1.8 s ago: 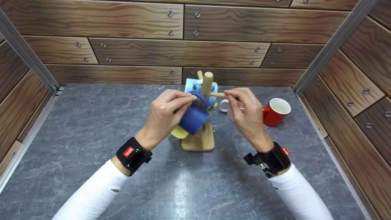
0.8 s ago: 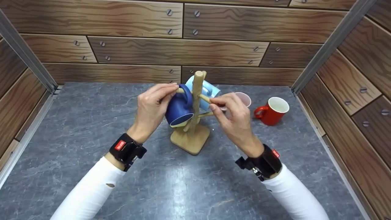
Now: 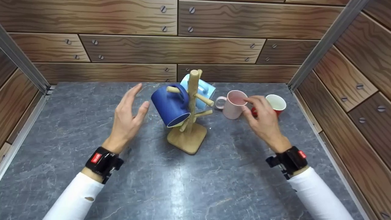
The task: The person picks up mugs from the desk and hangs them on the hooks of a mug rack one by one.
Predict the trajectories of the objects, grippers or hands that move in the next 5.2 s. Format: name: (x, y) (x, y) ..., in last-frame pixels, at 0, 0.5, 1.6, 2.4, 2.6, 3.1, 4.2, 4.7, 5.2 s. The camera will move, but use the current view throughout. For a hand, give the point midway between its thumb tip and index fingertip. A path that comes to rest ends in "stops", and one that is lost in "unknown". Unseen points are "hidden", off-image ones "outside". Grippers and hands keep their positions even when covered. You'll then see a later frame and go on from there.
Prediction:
red mug: (274, 106) (274, 106) (274, 106) (274, 106) (274, 106) (262, 112) (255, 127) (241, 133) (225, 144)
left hand: (151, 97) (137, 111) (130, 127) stops
right hand: (247, 106) (264, 105) (265, 105) (265, 107) (265, 107) (269, 109) (265, 122) (252, 125) (236, 133)

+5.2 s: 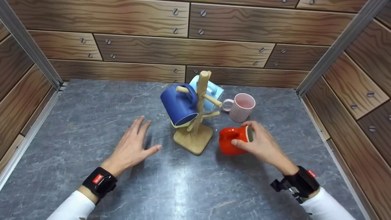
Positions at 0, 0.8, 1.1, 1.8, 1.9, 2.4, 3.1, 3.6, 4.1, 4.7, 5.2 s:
red mug: (235, 141) (210, 149) (204, 150) (199, 146) (198, 146) (194, 142) (192, 139) (192, 137) (192, 136) (193, 136) (189, 136)
left hand: (163, 136) (192, 153) (198, 154) (199, 152) (198, 151) (192, 147) (190, 144) (190, 143) (189, 139) (183, 137) (166, 118)
right hand: (242, 135) (219, 143) (212, 144) (208, 142) (208, 142) (206, 140) (205, 137) (205, 136) (206, 136) (212, 133) (222, 123)

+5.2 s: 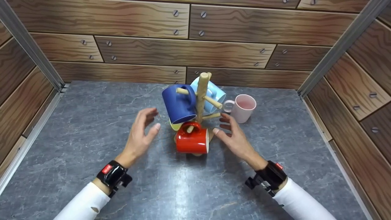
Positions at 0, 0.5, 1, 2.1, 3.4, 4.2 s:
left hand: (166, 119) (176, 99) (184, 95) (180, 89) (159, 103) (145, 120)
right hand: (223, 125) (227, 118) (225, 119) (219, 123) (249, 112) (252, 99)

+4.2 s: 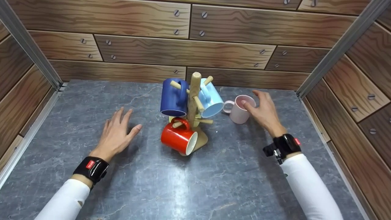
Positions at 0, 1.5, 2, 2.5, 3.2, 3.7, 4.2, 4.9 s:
pale pink mug: (241, 109) (238, 112) (239, 109) (244, 113) (246, 127) (237, 134) (231, 137) (214, 139)
left hand: (144, 120) (140, 124) (139, 123) (144, 123) (149, 122) (159, 123) (180, 133) (209, 149)
right hand: (252, 100) (237, 107) (241, 105) (247, 108) (254, 121) (246, 126) (240, 129) (224, 130)

